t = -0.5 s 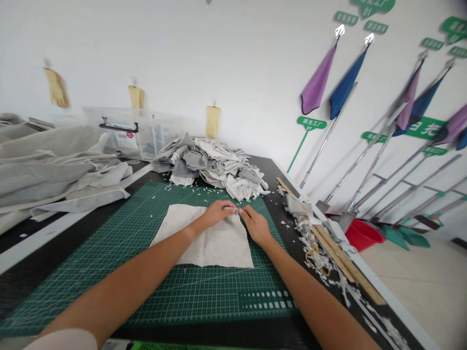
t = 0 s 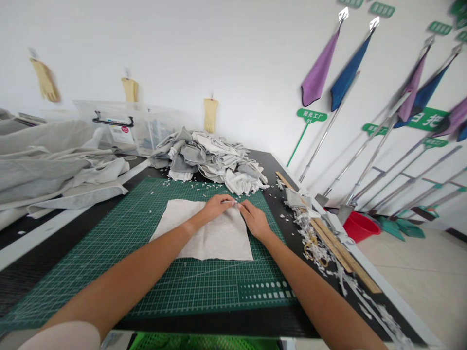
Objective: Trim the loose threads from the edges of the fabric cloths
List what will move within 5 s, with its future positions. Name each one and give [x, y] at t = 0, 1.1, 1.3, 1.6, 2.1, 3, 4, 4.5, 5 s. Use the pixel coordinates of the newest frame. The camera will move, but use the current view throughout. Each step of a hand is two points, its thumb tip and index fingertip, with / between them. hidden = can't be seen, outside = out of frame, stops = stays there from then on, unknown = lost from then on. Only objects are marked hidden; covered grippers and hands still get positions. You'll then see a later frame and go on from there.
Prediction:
small off-white cloth: [212, 234] [212, 235] [212, 235] [212, 235] [212, 235] [206, 212] [214, 239] stops
blue thread snips: [239, 205] [238, 205] [237, 204] [237, 204] [238, 202] [254, 206] [245, 204] stops
left hand: [234, 203]/[236, 204] [234, 203]/[236, 205] [234, 203]/[236, 204] [234, 203]/[236, 204] [235, 202]/[236, 204] [213, 160]/[214, 161] [192, 200]/[191, 199] [237, 203]/[238, 203] [237, 202]/[238, 203]
right hand: [241, 205]/[241, 210] [239, 206]/[238, 210] [239, 205]/[238, 210] [239, 206]/[238, 210] [242, 203]/[240, 212] [242, 207]/[251, 213] [239, 204]/[246, 212] [241, 205]/[244, 211] [241, 205]/[241, 211]

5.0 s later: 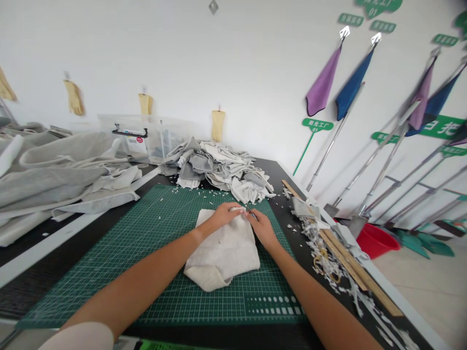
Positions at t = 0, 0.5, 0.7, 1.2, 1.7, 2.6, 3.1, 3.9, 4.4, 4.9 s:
small off-white cloth: [224, 249] [224, 249] [224, 249] [223, 249] [224, 249] [224, 249] [224, 249] [224, 250] [225, 242] [216, 200]
left hand: [243, 211]/[244, 212] [244, 210]/[245, 212] [244, 209]/[244, 212] [243, 211]/[245, 212] [243, 213]/[245, 214] [242, 212]/[244, 212] [243, 212]/[244, 213] [244, 211]/[245, 213] [235, 194]/[237, 194] [208, 144]/[211, 144]
right hand: [248, 214]/[248, 220] [249, 213]/[250, 222] [249, 214]/[248, 222] [248, 215]/[247, 221] [247, 216]/[247, 222] [247, 215]/[247, 221] [247, 216]/[247, 221] [249, 214]/[248, 221] [243, 219]/[242, 224] [247, 228]/[258, 233]

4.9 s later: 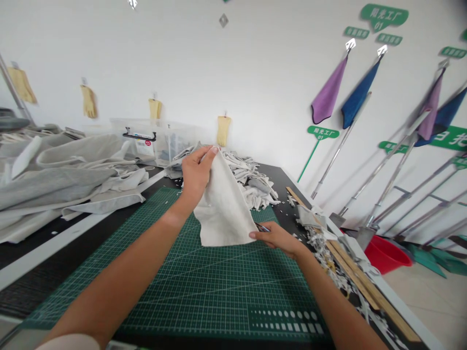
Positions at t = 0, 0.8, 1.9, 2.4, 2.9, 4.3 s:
small off-white cloth: [223, 206] [209, 256] [221, 258] stops
blue thread snips: [263, 227] [261, 228] [256, 226] [254, 224] stops
left hand: [217, 150]/[219, 150] [181, 207]/[182, 205] [248, 221]/[250, 223] stops
right hand: [253, 235]/[264, 241] [257, 231]/[261, 235] [257, 220]/[257, 230] unknown

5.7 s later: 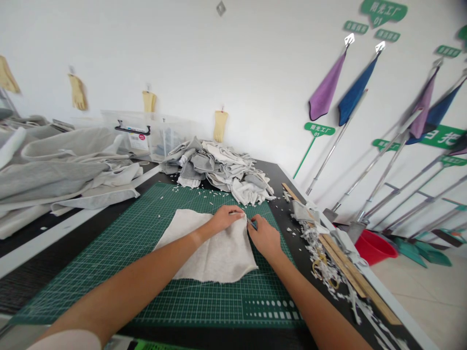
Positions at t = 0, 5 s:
small off-white cloth: [215, 252] [109, 191]
blue thread snips: [252, 223] [255, 234]
left hand: [243, 215]/[245, 216] [134, 206]/[138, 202]
right hand: [251, 221]/[254, 222] [231, 206]/[230, 212]

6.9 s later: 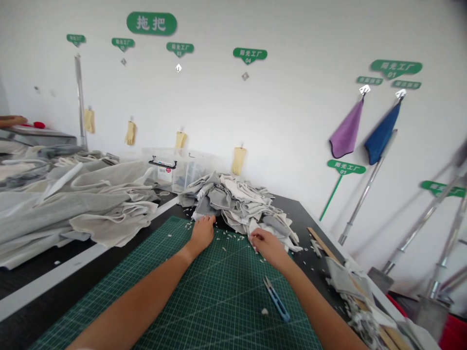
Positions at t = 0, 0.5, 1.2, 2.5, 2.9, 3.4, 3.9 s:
long off-white cloth: [237, 189] [233, 181] [240, 174] [223, 311] [226, 336] outside outside
left hand: [212, 225]/[215, 221] [209, 226]/[215, 219] [209, 225]/[215, 220] [233, 255]/[229, 269] [246, 289]/[248, 288] [243, 275]/[249, 250] [227, 243]/[233, 242]
right hand: [253, 238]/[251, 241] [241, 196]/[242, 192] [253, 166]/[251, 169] [253, 300]/[251, 281] [261, 288]/[259, 286] [263, 279]/[263, 288] [254, 327]/[245, 305]

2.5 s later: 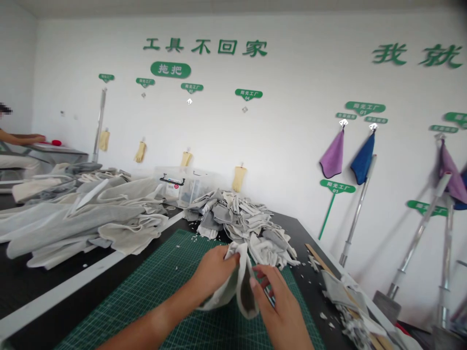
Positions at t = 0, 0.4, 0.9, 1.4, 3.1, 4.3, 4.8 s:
blue thread snips: [269, 295] [269, 295] [269, 295] [269, 295] [269, 295] [270, 296] [269, 280]
long off-white cloth: [235, 282] [239, 290] [253, 300] [238, 291] [247, 317] [223, 327] [226, 326]
left hand: [239, 253]/[236, 265] [250, 272]/[251, 277] [247, 262]/[251, 247] [238, 235]/[240, 237] [200, 244]/[205, 248] [188, 256]/[189, 251] [185, 254]/[182, 252]
right hand: [254, 284]/[253, 273] [260, 278]/[259, 279] [262, 267]/[262, 277] [256, 293]/[249, 286] [320, 328]/[325, 343] [272, 300]/[280, 309] [264, 269]/[267, 270]

